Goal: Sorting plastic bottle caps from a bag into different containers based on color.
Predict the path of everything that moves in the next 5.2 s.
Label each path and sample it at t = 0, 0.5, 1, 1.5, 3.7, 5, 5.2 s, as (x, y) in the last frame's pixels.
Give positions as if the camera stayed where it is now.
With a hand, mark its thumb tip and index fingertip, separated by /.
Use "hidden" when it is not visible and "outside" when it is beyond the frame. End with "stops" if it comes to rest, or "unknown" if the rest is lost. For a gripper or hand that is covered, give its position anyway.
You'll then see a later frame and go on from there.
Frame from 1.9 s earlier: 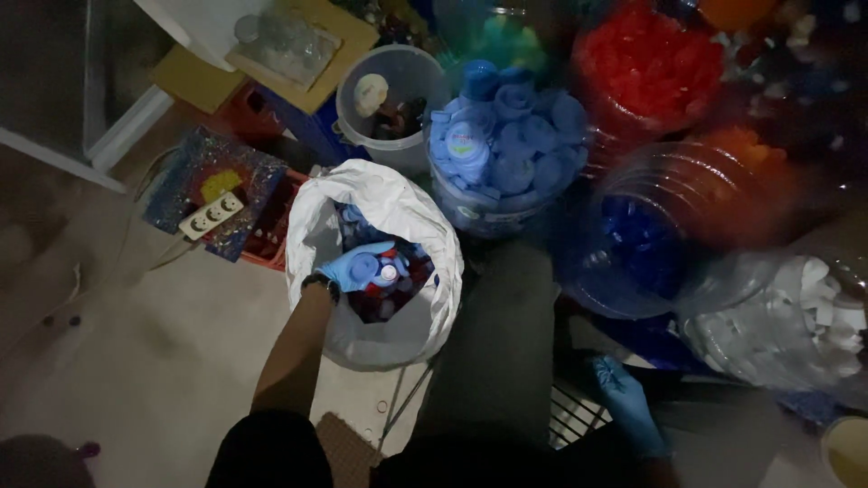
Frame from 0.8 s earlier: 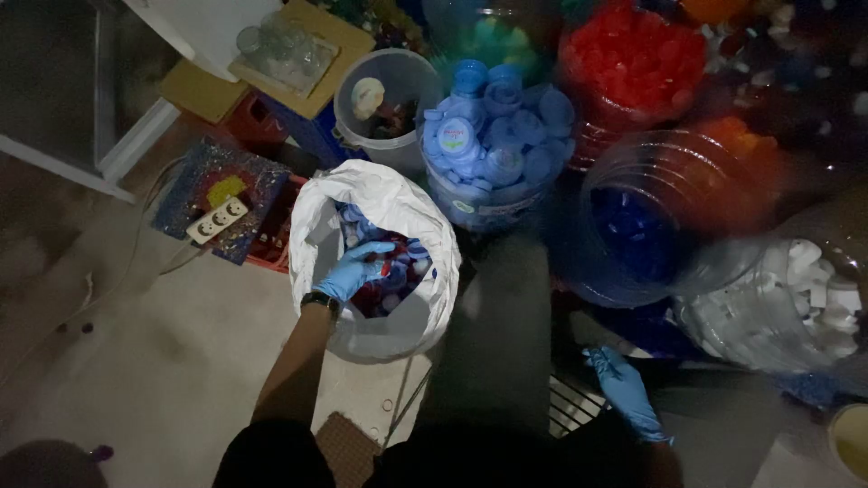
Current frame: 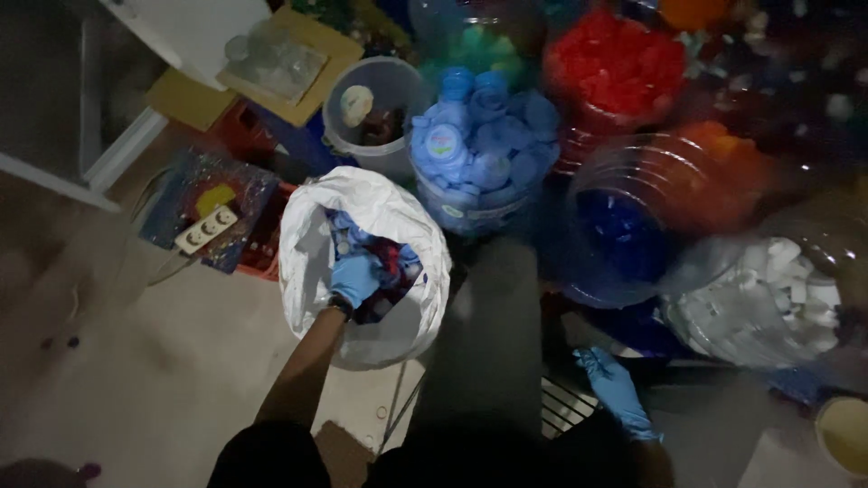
dark blue bottle cap: hidden hidden hidden hidden hidden (478, 288) (496, 297)
left hand: (385, 273)/(369, 271) (500, 303)/(519, 300) (531, 304)/(549, 270) (518, 297)/(530, 255) (414, 280)/(404, 278) (482, 302)/(477, 290) (506, 311)/(498, 290)
right hand: (587, 360)/(581, 354) (575, 344)/(557, 324) (727, 270)/(725, 250) (525, 318)/(530, 276) (598, 368)/(596, 359) (513, 311)/(515, 292) (506, 303)/(508, 287)

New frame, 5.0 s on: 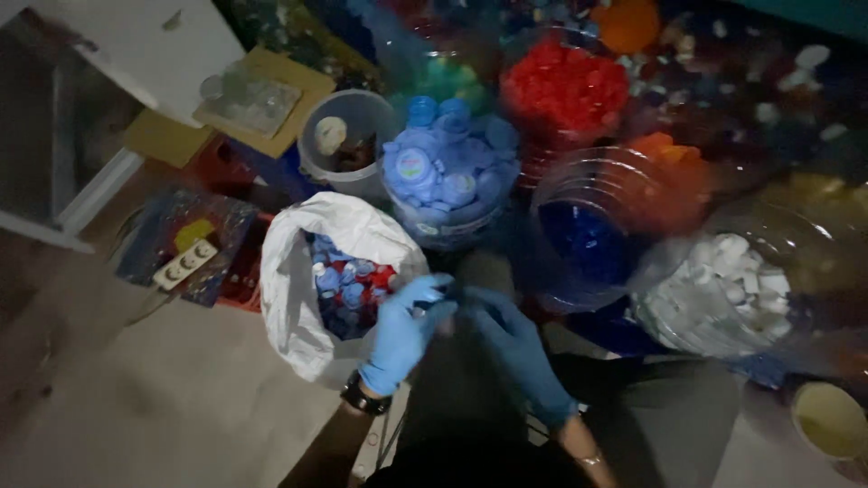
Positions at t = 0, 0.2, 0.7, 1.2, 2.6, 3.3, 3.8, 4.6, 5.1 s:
dark blue bottle cap: (445, 290) (463, 297) hidden hidden hidden hidden hidden hidden hidden
left hand: (450, 302)/(444, 292) (472, 309)/(464, 290) (336, 289)/(332, 293) (388, 298)/(368, 291) (368, 286)/(372, 294) (355, 293)/(372, 285) (349, 280)/(359, 279) (352, 287)/(359, 279) (348, 272)/(353, 266)
right hand: (480, 309)/(481, 292) (473, 303)/(474, 289) (614, 289)/(632, 253) (562, 360)/(552, 348) (555, 360)/(548, 354) stops

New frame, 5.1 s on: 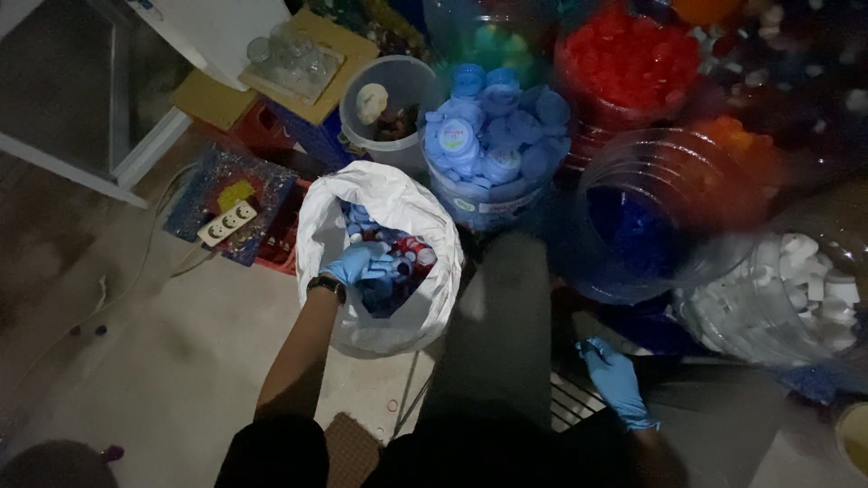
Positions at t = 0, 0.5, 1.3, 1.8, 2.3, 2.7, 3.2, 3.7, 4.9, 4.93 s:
left hand: (384, 246)/(389, 239) (395, 257)/(384, 258) (406, 264)/(402, 262) (397, 233)/(396, 232) (375, 211)/(379, 205) (402, 258)/(393, 260) (392, 221)/(389, 212) (399, 183)/(386, 188) (383, 182)/(369, 175) (383, 181)/(368, 178)

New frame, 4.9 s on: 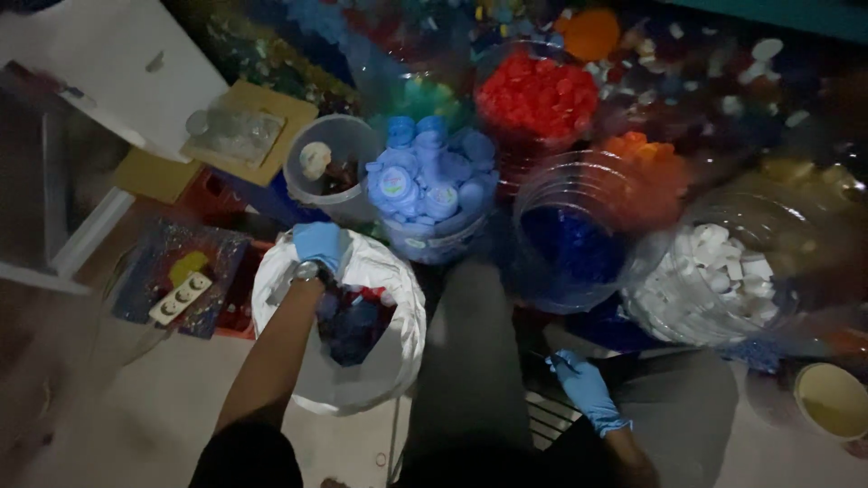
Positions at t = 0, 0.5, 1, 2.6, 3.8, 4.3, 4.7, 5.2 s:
left hand: (334, 231)/(318, 230) (494, 321)/(501, 313) (569, 362)/(573, 360) (337, 284)/(326, 290) (371, 301)/(373, 294) (366, 299)/(370, 294) (359, 306)/(355, 283) (518, 359)/(529, 316)
right hand: (559, 364)/(553, 357) (558, 356)/(547, 342) (585, 372)/(570, 364) (576, 355)/(582, 368) (565, 371)/(558, 377) (566, 369)/(559, 377) (563, 369)/(555, 374) (540, 368)/(527, 359)

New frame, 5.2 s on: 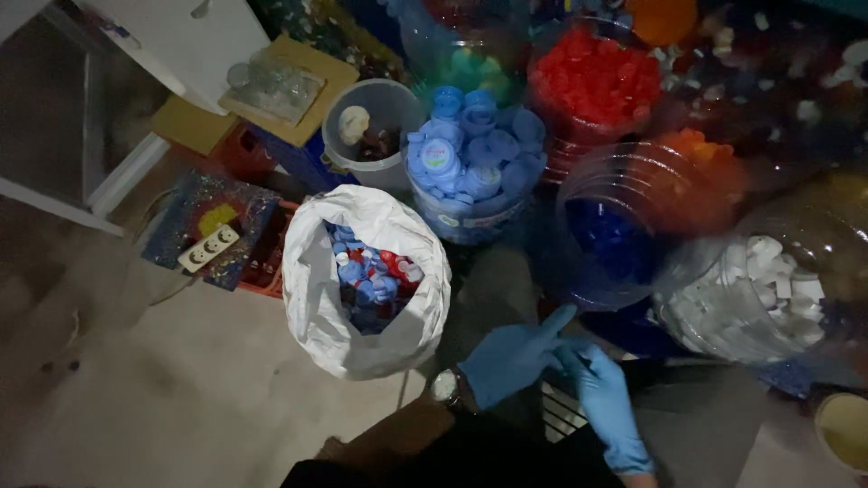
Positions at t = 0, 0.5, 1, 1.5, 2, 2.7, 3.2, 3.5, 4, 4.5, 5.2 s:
large light blue cap: hidden hidden hidden (410, 287) (423, 300) (429, 304) (431, 298) (430, 298) (418, 293) (418, 294) (431, 291)
small white cap: hidden hidden hidden hidden hidden hidden hidden hidden hidden (427, 304) (415, 318)
left hand: (551, 348)/(567, 306) (394, 276)/(392, 272) (391, 286)/(384, 286) (423, 295)/(419, 261) (426, 320)/(426, 282) (418, 302)/(431, 287) (425, 309)/(429, 306) (426, 306)/(427, 301) (428, 305)/(423, 282) (423, 296)/(425, 282) (424, 298)/(424, 282)
right hand: (569, 360)/(556, 348) (786, 302)/(808, 284) (613, 367)/(609, 347) (579, 345)/(567, 333) (439, 300)/(441, 278) (433, 304)/(432, 278) (434, 301)/(432, 284) (432, 303)/(434, 285) (440, 293)/(428, 279) (440, 296)/(432, 280) (436, 291)/(433, 271)

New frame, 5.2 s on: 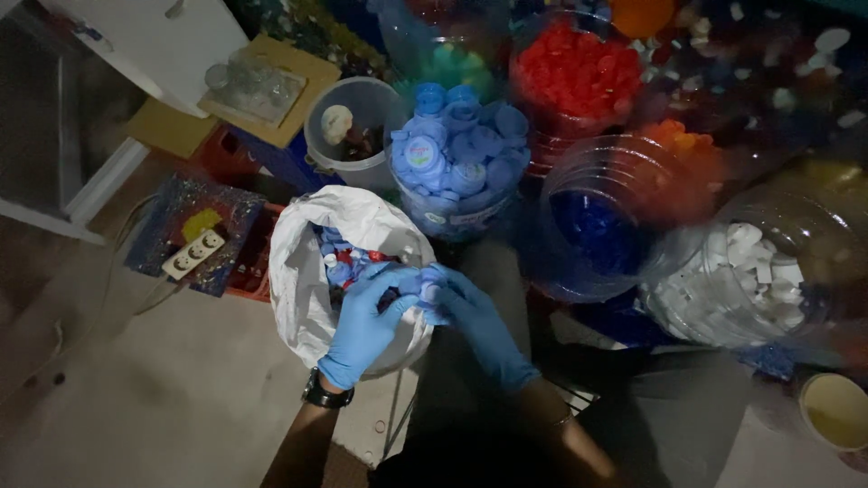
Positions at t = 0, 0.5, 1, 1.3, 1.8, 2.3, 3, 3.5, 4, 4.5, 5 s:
large light blue cap: (426, 287) (433, 279) (459, 235) (439, 120) (419, 120) (426, 117) (436, 124) (429, 111) (411, 123) stops
left hand: (420, 294)/(419, 279) (431, 291)/(431, 276) (459, 247)/(457, 224) (436, 129)/(440, 104) (422, 125)/(418, 124) (425, 120)/(440, 114) (438, 131)/(447, 123) (424, 134)/(441, 95) (407, 128)/(423, 112) (397, 140)/(420, 111) (416, 122)/(427, 112)
right hand: (431, 287)/(428, 267) (438, 292)/(443, 258) (505, 266)/(511, 264) (744, 284)/(746, 279) (787, 306)/(806, 291) (640, 369)/(647, 349) (623, 361)/(623, 347) (624, 361)/(621, 349) (620, 361)/(618, 349) stops

